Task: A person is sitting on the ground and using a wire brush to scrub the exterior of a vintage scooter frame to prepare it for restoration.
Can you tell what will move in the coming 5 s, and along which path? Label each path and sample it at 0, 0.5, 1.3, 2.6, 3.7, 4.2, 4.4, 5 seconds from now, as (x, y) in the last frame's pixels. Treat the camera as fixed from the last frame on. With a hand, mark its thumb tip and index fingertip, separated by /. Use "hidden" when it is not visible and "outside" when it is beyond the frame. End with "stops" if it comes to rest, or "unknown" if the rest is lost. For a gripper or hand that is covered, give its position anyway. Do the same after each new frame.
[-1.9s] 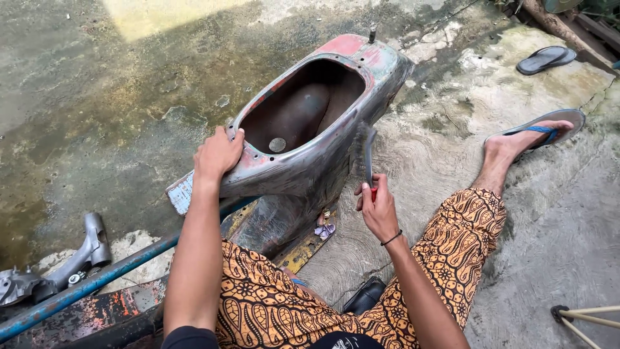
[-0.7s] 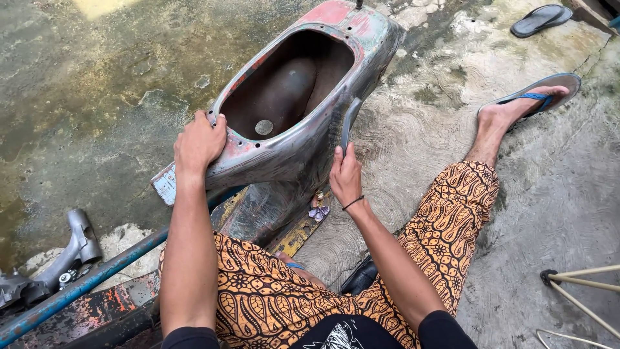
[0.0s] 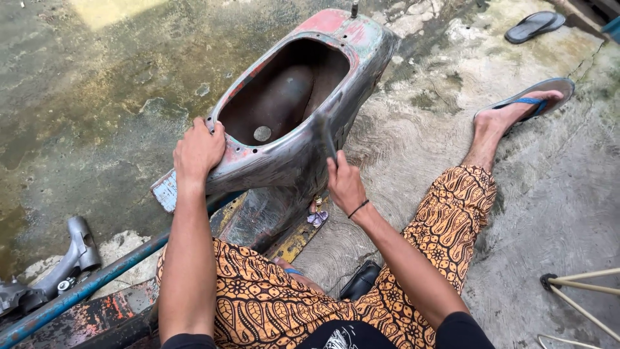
wire brush with grey handle: (328, 142) (342, 118) (347, 113) (350, 110) (352, 115) (345, 122) (343, 128) (345, 127)
right hand: (335, 153)/(333, 161) (340, 139)/(344, 140) (347, 136)/(352, 136) (350, 134)/(354, 136) (352, 137)/(356, 142) (350, 145)/(355, 149) stops

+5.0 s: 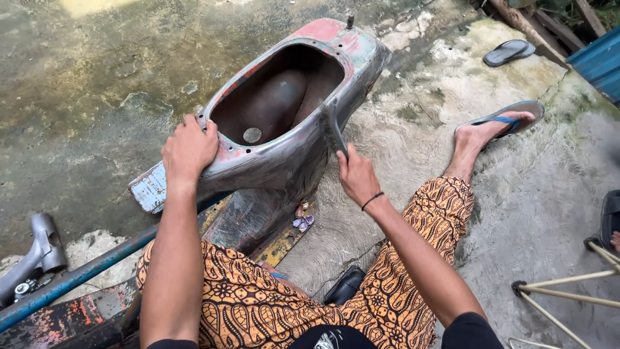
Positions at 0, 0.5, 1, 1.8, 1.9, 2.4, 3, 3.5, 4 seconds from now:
wire brush with grey handle: (336, 133) (340, 121) (342, 117) (332, 122) (334, 115) (335, 109) (338, 102) (336, 109) (333, 110)
right hand: (339, 150)/(341, 156) (341, 142)/(343, 151) (340, 138)/(343, 146) (339, 135)/(337, 145) (338, 134)/(338, 144) (338, 125)/(338, 138) (333, 128)/(336, 135) stops

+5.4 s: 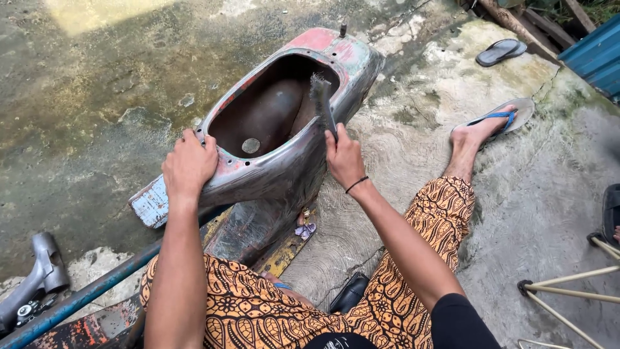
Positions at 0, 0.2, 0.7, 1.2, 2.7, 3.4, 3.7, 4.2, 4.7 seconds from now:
wire brush with grey handle: (326, 111) (329, 109) (336, 108) (317, 130) (329, 121) (334, 119) (338, 117) (328, 126) (323, 132)
right hand: (327, 130)/(331, 135) (328, 129)/(332, 134) (331, 130)/(332, 139) (319, 148)/(324, 152) (326, 140)/(329, 146) (329, 140)/(332, 148) (329, 139)/(332, 148) (326, 146)/(330, 157) (328, 143)/(332, 150)

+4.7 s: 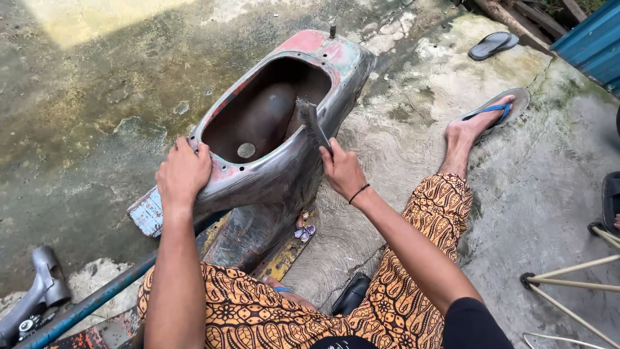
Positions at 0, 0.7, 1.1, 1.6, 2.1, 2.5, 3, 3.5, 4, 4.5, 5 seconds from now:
wire brush with grey handle: (316, 131) (331, 116) (336, 127) (342, 141) (340, 133) (342, 130) (322, 149) (334, 131) (322, 142) (319, 150) (332, 130)
right hand: (322, 141)/(326, 148) (328, 136)/(331, 144) (331, 147)/(333, 157) (338, 161)/(340, 173) (336, 152)/(336, 164) (338, 150)/(338, 161) (323, 163)/(326, 173) (330, 149)/(333, 160) (323, 156)/(326, 167) (321, 161)/(327, 170) (329, 150)/(333, 160)

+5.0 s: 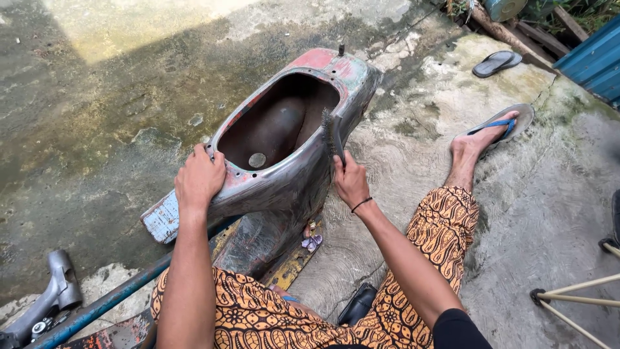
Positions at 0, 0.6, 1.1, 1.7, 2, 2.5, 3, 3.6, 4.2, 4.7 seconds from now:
wire brush with grey handle: (335, 142) (318, 162) (328, 154) (344, 134) (324, 156) (307, 178) (293, 188) (302, 177) (300, 172) (308, 169)
right hand: (331, 159)/(335, 170) (322, 173)/(329, 183) (325, 168)/(329, 179) (340, 153)/(340, 164) (324, 170)/(329, 182) (307, 191)/(312, 201) (298, 196)/(302, 208) (303, 191)/(305, 199) (303, 187)/(308, 195) (311, 181)/(315, 193)

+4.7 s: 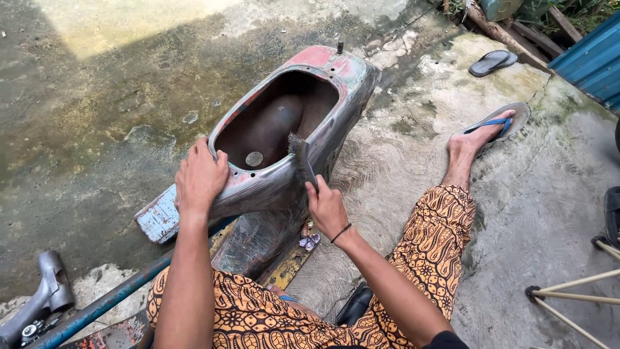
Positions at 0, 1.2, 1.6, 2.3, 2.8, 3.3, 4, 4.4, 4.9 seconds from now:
wire brush with grey handle: (306, 165) (337, 124) (313, 147) (335, 121) (333, 130) (309, 155) (337, 126) (305, 163) (312, 157)
left hand: (217, 154)/(204, 141) (219, 154)/(209, 140) (221, 153)/(213, 140) (222, 152)/(216, 139) stops
right hand: (310, 177)/(313, 189) (335, 143)/(335, 155) (316, 163)/(321, 169) (331, 143)/(335, 153) (331, 149)/(334, 161) (313, 171)/(319, 182) (333, 146)/(334, 157) (310, 175)/(316, 185) (317, 169)/(318, 181)

